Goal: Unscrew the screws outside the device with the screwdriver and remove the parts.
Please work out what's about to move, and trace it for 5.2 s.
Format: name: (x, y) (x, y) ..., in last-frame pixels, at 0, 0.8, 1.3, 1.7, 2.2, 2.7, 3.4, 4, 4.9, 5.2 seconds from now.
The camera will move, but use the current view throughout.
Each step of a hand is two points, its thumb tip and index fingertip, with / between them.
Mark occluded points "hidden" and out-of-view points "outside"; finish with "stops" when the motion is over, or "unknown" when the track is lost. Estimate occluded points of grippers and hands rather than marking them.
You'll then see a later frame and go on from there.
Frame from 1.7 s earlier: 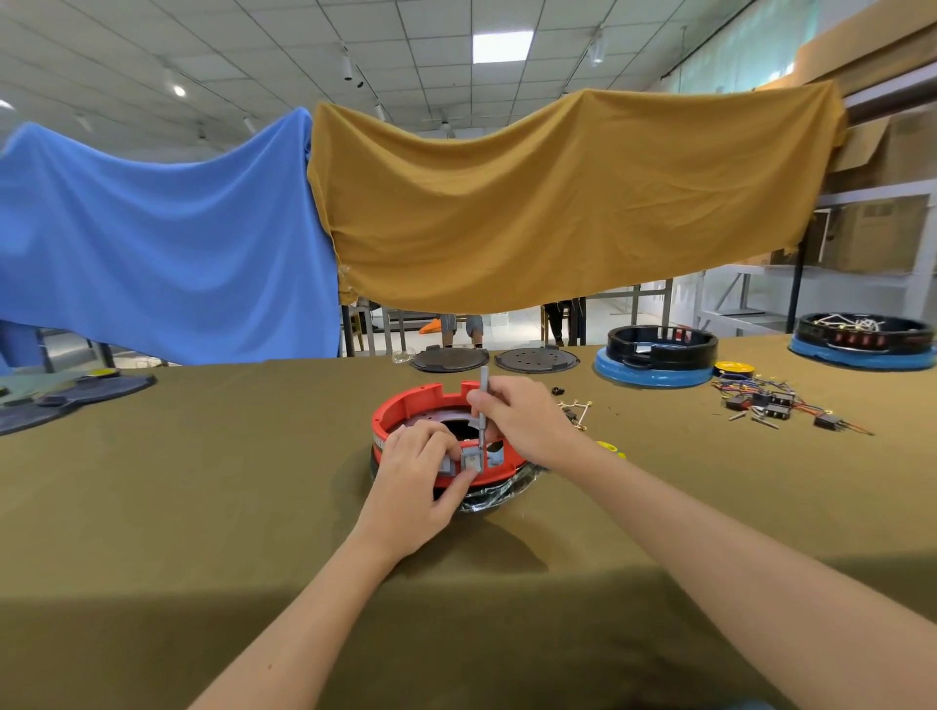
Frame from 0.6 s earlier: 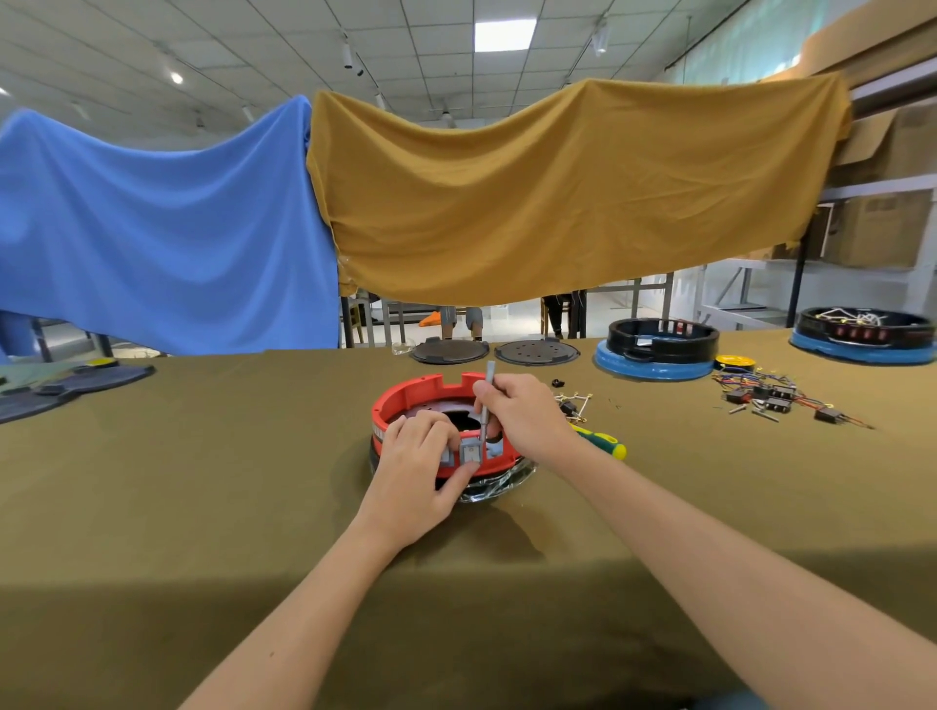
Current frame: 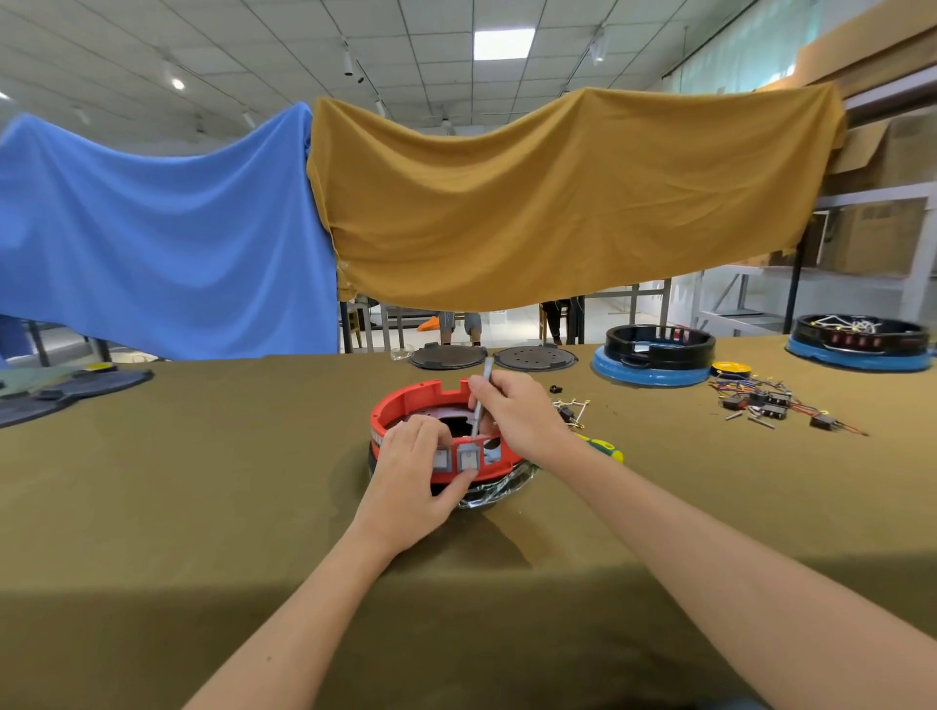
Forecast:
thin gray metal tool: (482, 397) (443, 413) (450, 413) (439, 417) (443, 418) (445, 419) (497, 380) (514, 425) (530, 413) (536, 410)
small gray square switch: (468, 457) (468, 457) (468, 457) (468, 457) (468, 457) (468, 457) (477, 458) (495, 450) (578, 425) (576, 433)
left hand: (472, 469)/(450, 448) (474, 467)/(445, 432) (474, 466)/(443, 435) (474, 466)/(445, 435) (474, 466)/(444, 431) (475, 465)/(443, 439) (477, 472)/(447, 440) (461, 465)/(449, 442) (455, 455)/(446, 441) (463, 456)/(451, 440)
right hand: (473, 375)/(471, 407) (429, 395)/(452, 418) (432, 402)/(450, 426) (420, 404)/(450, 426) (426, 410)/(449, 431) (425, 403)/(455, 425) (484, 378)/(484, 401) (478, 456)/(492, 427) (567, 414)/(563, 414) (527, 406)/(524, 407)

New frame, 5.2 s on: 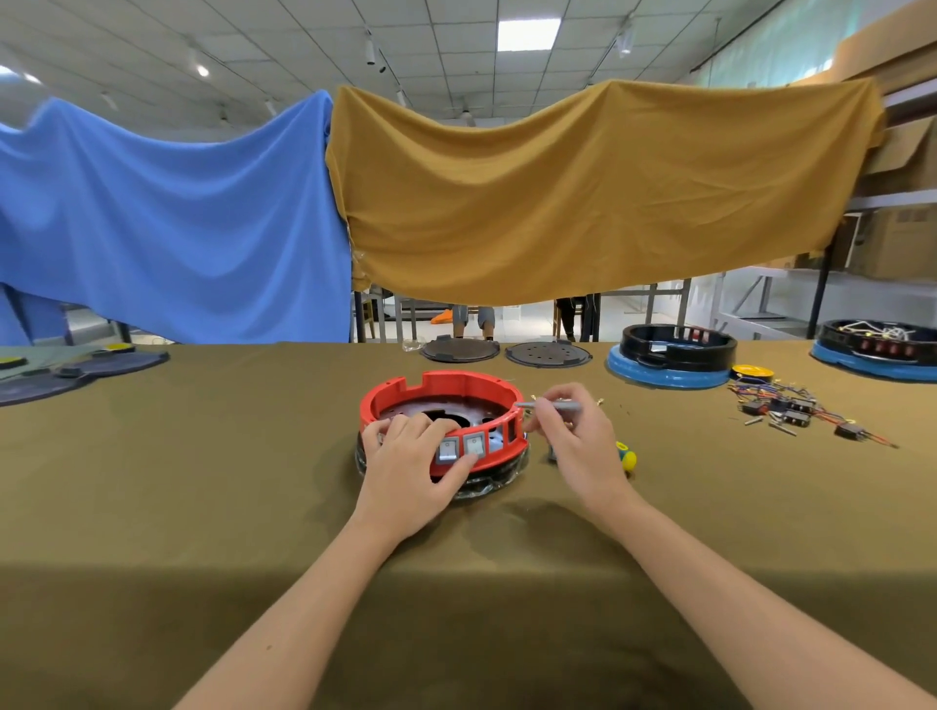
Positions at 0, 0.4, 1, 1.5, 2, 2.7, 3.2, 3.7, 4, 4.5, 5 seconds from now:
thin gray metal tool: (548, 405) (528, 410) (515, 405) (480, 391) (496, 389) (475, 392) (490, 402) stops
right hand: (538, 402)/(536, 403) (527, 396)/(519, 410) (508, 386)/(504, 409) (464, 377)/(479, 398) (485, 370)/(484, 398) (457, 374)/(475, 404) (476, 381)/(477, 411) (474, 377)/(477, 413) (488, 381)/(482, 410) (483, 374)/(480, 409) (479, 375)/(479, 413)

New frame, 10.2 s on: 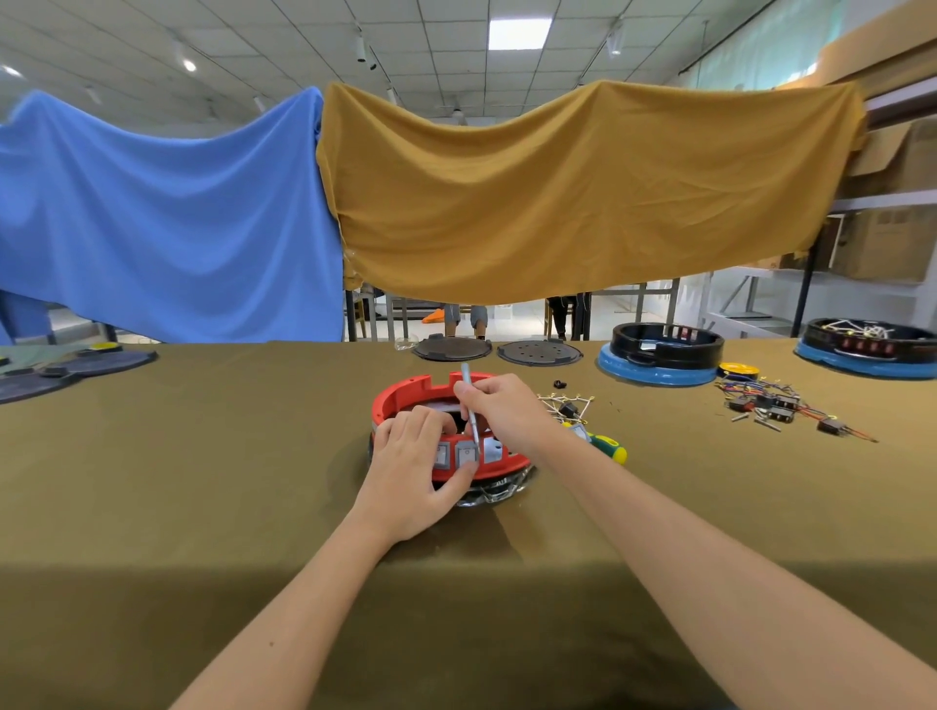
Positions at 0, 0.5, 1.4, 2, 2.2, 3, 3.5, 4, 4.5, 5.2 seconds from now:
thin gray metal tool: (471, 408) (481, 404) (479, 407) (485, 408) (481, 407) (481, 405) (487, 397) (469, 388) (450, 403) (440, 402)
left hand: (470, 458)/(453, 439) (470, 459)/(452, 441) (469, 457)/(451, 438) (468, 457)/(449, 439) (470, 458)/(451, 439) (469, 457)/(451, 438) (471, 458)/(450, 439) (476, 457)/(444, 428) (471, 453)/(445, 426) (474, 453)/(448, 415)
right hand: (456, 379)/(466, 421) (476, 381)/(471, 413) (465, 380)/(466, 422) (479, 384)/(471, 417) (475, 382)/(469, 417) (474, 377)/(470, 416) (484, 372)/(474, 409) (449, 396)/(456, 395) (433, 409)/(444, 411) (421, 402)/(443, 412)

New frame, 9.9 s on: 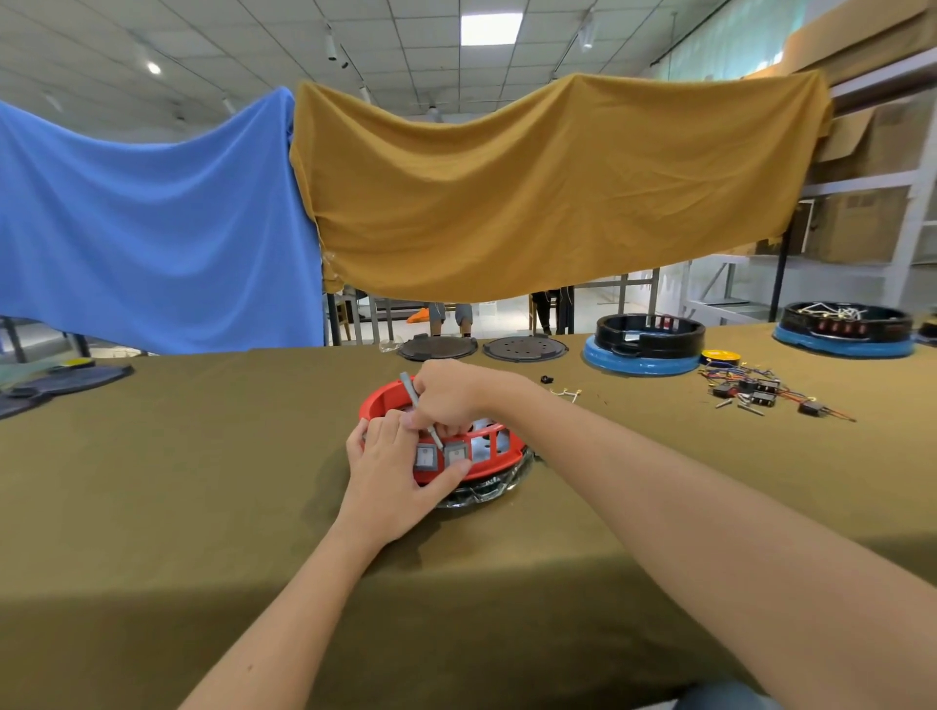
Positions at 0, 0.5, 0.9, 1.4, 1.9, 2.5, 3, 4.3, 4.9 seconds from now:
red ring-shaped device housing: (442, 436) (441, 438) (444, 436) (442, 435) (445, 435) (415, 433) (376, 443) (368, 446) (367, 446)
thin gray metal tool: (422, 410) (430, 410) (425, 411) (472, 387) (469, 401) (506, 396) (474, 451) (462, 446) (458, 444)
left hand: (463, 455)/(433, 422) (462, 455)/(437, 430) (463, 456)/(435, 427) (458, 454)/(431, 433) (456, 453)/(449, 438) (445, 453)/(434, 426) (437, 451)/(431, 437) (436, 456)/(434, 416) (438, 455)/(431, 414)
right hand: (406, 414)/(429, 424) (415, 417)/(440, 426) (408, 414)/(434, 426) (452, 382)/(461, 401) (452, 398)/(459, 416) (492, 399)/(491, 400) (480, 453)/(476, 453) (464, 449)/(466, 447) (446, 453)/(456, 440)

